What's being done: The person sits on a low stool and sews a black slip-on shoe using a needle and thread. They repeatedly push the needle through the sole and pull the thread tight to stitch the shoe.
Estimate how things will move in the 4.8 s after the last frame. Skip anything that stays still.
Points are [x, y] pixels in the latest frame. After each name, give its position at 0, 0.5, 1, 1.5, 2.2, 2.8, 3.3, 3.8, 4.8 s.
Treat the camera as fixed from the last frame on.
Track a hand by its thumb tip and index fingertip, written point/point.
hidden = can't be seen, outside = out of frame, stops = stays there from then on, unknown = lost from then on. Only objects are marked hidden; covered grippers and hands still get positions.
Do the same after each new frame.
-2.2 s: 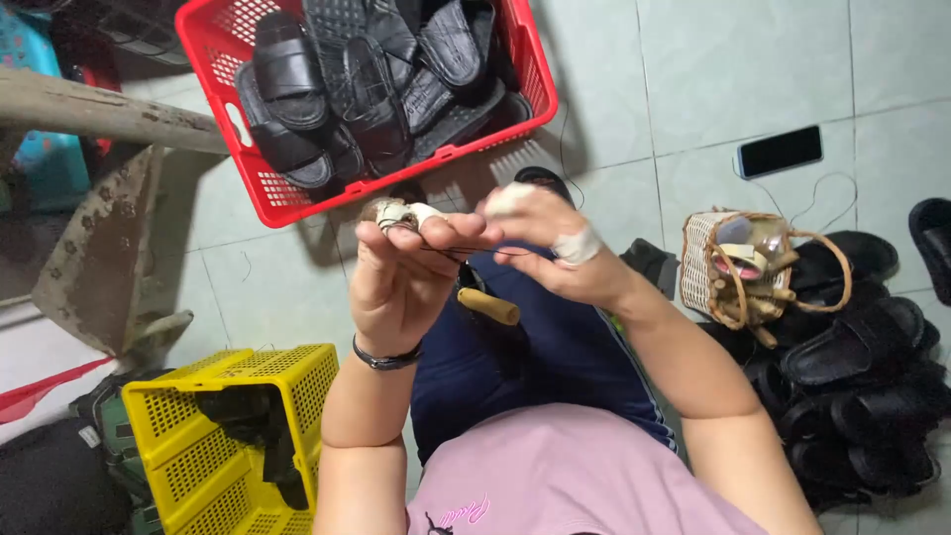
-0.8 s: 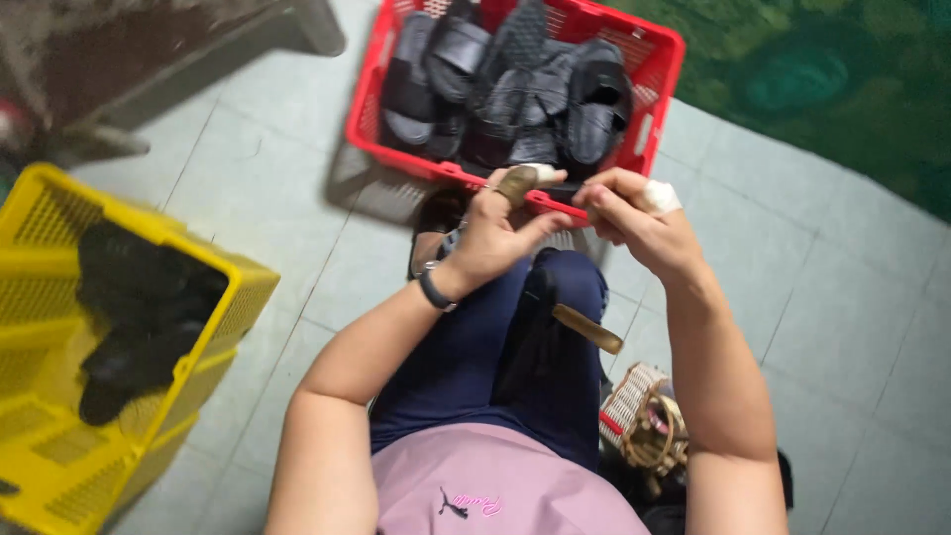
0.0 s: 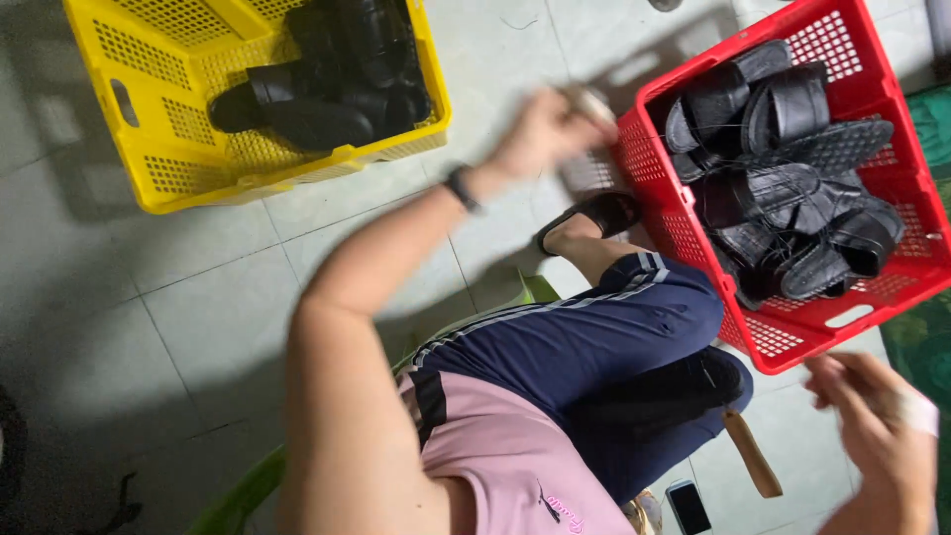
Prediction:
thin dark sewing thread: [713, 253] [769, 275] [863, 314] [753, 265] [762, 253] outside hidden hidden [673, 386]
left hand: [609, 128]/[616, 130] [300, 33]/[299, 43] [833, 325]/[891, 287] [575, 159]/[571, 164] [556, 180]/[548, 195] outside [417, 115]/[429, 75] [763, 386]/[773, 388] [633, 382]/[615, 375]
right hand: [822, 364]/[809, 357] [909, 401]/[896, 432] [885, 324]/[889, 338] outside outside/[941, 342] outside [825, 351]/[842, 324] [820, 393]/[849, 385] [710, 433]/[736, 422]

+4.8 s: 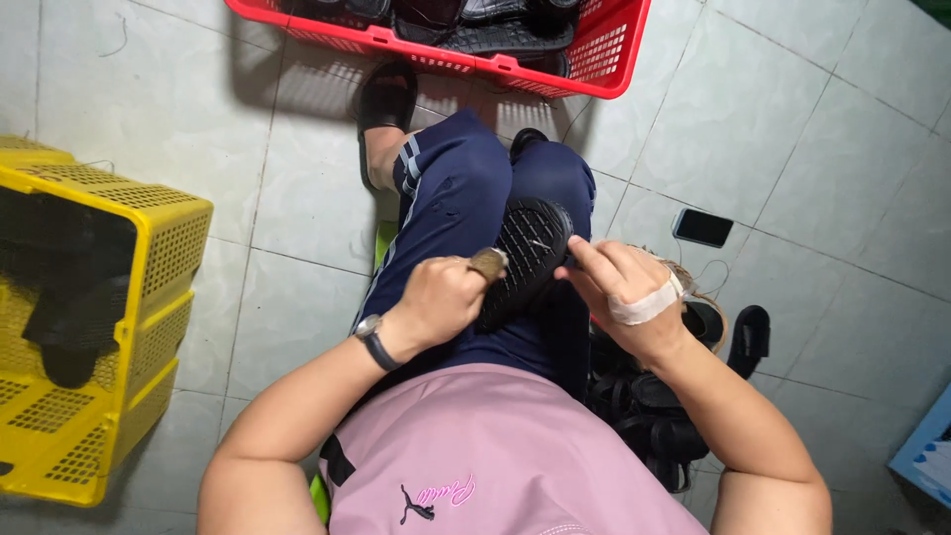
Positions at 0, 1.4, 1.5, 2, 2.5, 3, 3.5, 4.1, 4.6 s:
wooden-handled sewing awl: [582, 267] [586, 280] [580, 272] [593, 264] [570, 246] [543, 224] [558, 217] [582, 233] [581, 232]
thin dark sewing thread: [523, 245] [522, 263] [522, 265] [513, 255] [549, 266] [473, 222] [514, 159] [544, 154] [518, 243]
left hand: [487, 282]/[474, 287] [502, 247]/[490, 248] [502, 253]/[489, 249] [493, 251]/[469, 261] [423, 246]/[451, 237] [396, 154]/[420, 189] [483, 82]/[519, 94] [461, 20]/[492, 36] [500, 250]/[485, 251]
right hand: [568, 267]/[571, 243] [574, 278]/[557, 254] [569, 269]/[555, 242] [553, 272]/[549, 261] [918, 354]/[883, 361] [518, 227]/[519, 231] [525, 218]/[520, 220] [547, 219]/[536, 216] [539, 231]/[535, 235]

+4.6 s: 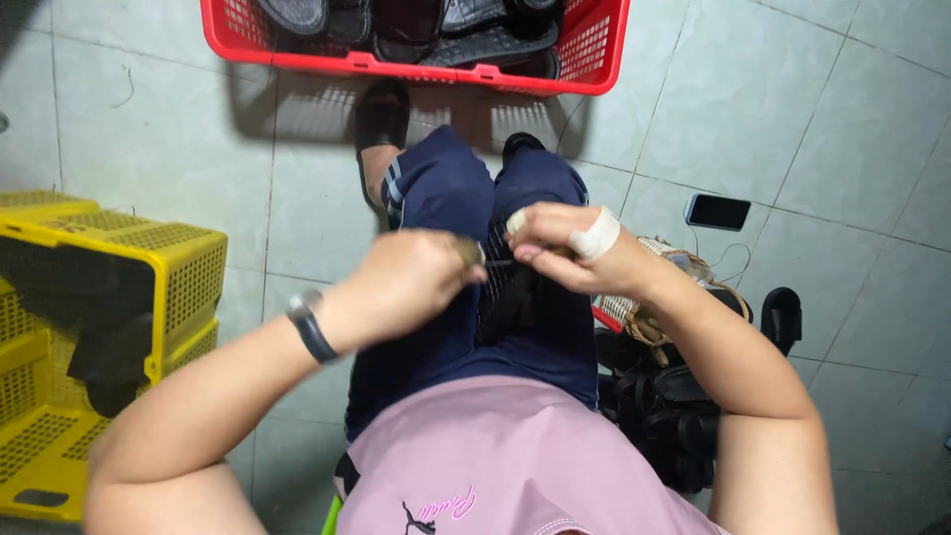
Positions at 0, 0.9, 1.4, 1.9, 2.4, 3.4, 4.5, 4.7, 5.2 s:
wooden-handled sewing awl: [550, 254] [533, 236] [597, 255] [623, 402] [630, 329] [560, 247] [563, 260] [559, 266] [753, 305]
thin dark sewing thread: [498, 263] [486, 232] [438, 232] [563, 355] [566, 308] [520, 249] [486, 218] [459, 260] hidden
left hand: [482, 271]/[468, 272] [471, 225]/[447, 236] [365, 180]/[397, 182] [380, 218]/[364, 195] [453, 284]/[473, 293] [481, 284]/[485, 317] [417, 196]/[447, 212] [400, 204]/[436, 243] [331, 244]/[329, 219]
right hand: [516, 251]/[513, 255] [520, 247]/[505, 237] [544, 248]/[537, 207] [582, 402]/[561, 392] [601, 325]/[592, 299] [535, 245]/[529, 251] [536, 265]/[532, 262] [530, 269]/[525, 266] [728, 288]/[735, 273]

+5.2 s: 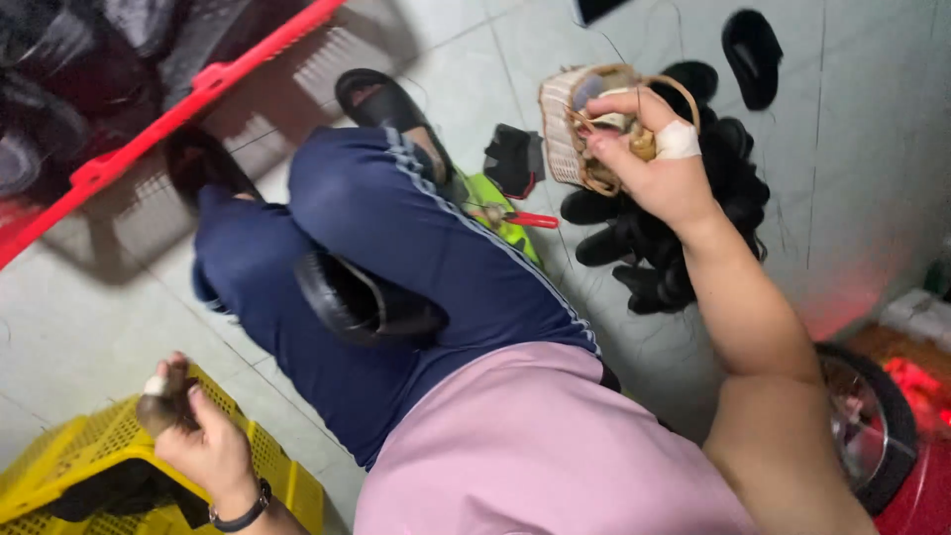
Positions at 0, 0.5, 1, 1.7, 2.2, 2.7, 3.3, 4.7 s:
wooden-handled sewing awl: [632, 140] [624, 176] [573, 188] [556, 199] [348, 369] [363, 314] [389, 277] [369, 324]
thin dark sewing thread: hidden hidden hidden hidden hidden [306, 360] [329, 294] [331, 342]
left hand: [194, 384]/[168, 367] [228, 393]/[201, 388] [302, 324]/[271, 318] [304, 330]/[285, 337] [351, 371]/[348, 403] [272, 393]/[261, 410] [324, 312]/[299, 313] [291, 354]/[303, 350]
right hand: [595, 137]/[591, 116] [598, 169]/[598, 166] [551, 185]/[549, 185] [519, 200]/[510, 188] [309, 379]/[287, 368] [358, 326]/[356, 318] [381, 295]/[365, 269] [357, 349]/[353, 320]

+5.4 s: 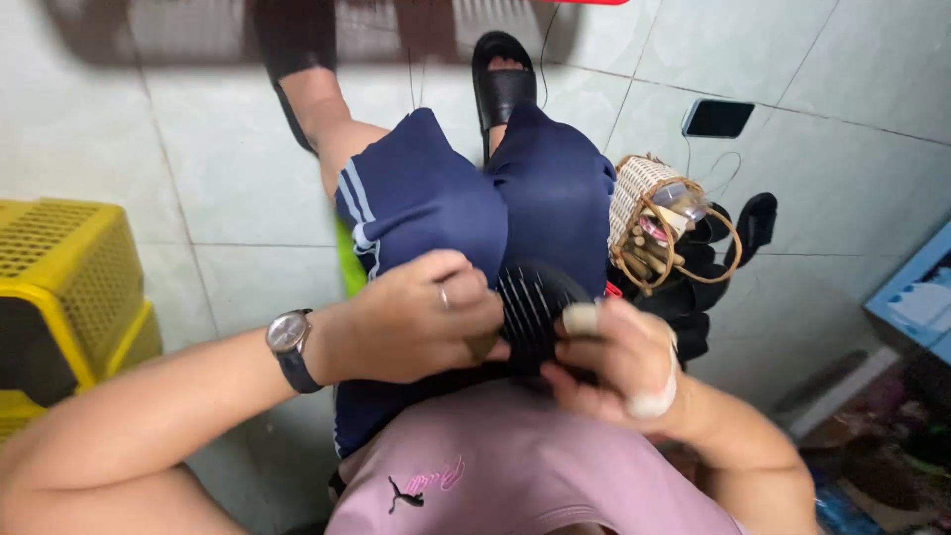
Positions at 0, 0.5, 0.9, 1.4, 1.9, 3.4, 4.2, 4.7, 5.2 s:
black slip-on sandal: [535, 315] [535, 315] [535, 315] [518, 328] [516, 330] [481, 345] [418, 313] [421, 310] [427, 310]
wooden-handled sewing awl: [590, 377] [608, 386] [607, 380] [565, 480] [478, 512] hidden [498, 376] [503, 378] [507, 363]
thin dark sewing thread: [381, 337] [296, 321] [382, 354] [525, 410] [480, 423] [431, 457] [377, 381] [376, 377] [357, 379]
left hand: [511, 356]/[474, 334] [210, 334]/[235, 337] [499, 387]/[466, 331] [552, 385]/[547, 301] [542, 388]/[534, 306] [453, 386]/[477, 324] [292, 316]/[335, 303] [281, 314]/[329, 297] [192, 293]/[305, 266]
right hand: [543, 379]/[558, 351] [540, 404]/[574, 330] [556, 383]/[565, 369] [533, 465]/[508, 453] [461, 505]/[426, 485] [467, 509]/[432, 489] [459, 381]/[452, 334] [459, 379]/[449, 336] [463, 375]/[454, 328]

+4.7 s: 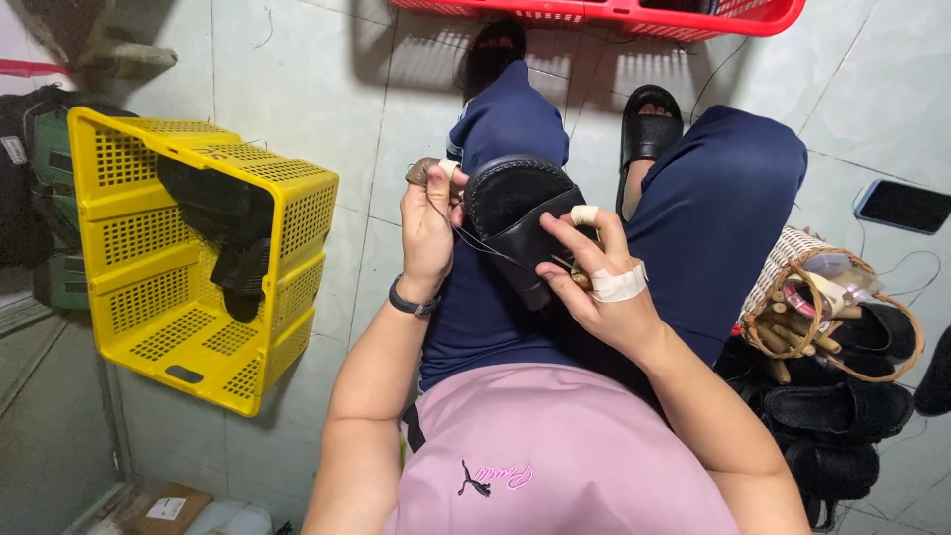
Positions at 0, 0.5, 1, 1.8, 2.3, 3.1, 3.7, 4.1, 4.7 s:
black slip-on sandal: [526, 226] [530, 228] [546, 229] [569, 316] [588, 343] [647, 296] [606, 241] [600, 268] [606, 279]
wooden-handled sewing awl: [581, 278] [589, 270] [598, 269] [691, 393] [767, 361] [854, 362] [694, 253] [667, 287] [647, 302]
thin dark sewing thread: [475, 245] [460, 255] [446, 278] [537, 213] [598, 275] [652, 183] [705, 247] [517, 254] hidden
left hand: [428, 165]/[462, 178] [378, 154]/[452, 162] [475, 211]/[483, 173] [647, 265]/[678, 239] [647, 332]/[681, 287] [653, 330]/[688, 237] [642, 305]/[663, 271] [616, 276]/[615, 233] [571, 293]/[570, 282]
right hand: [541, 270]/[544, 220] [546, 273]/[549, 220] [549, 279]/[564, 217] [634, 378]/[635, 335] [725, 335]/[732, 309] [808, 339]/[873, 300] [676, 234]/[663, 200] [665, 243]/[646, 227] [678, 328]/[644, 271]

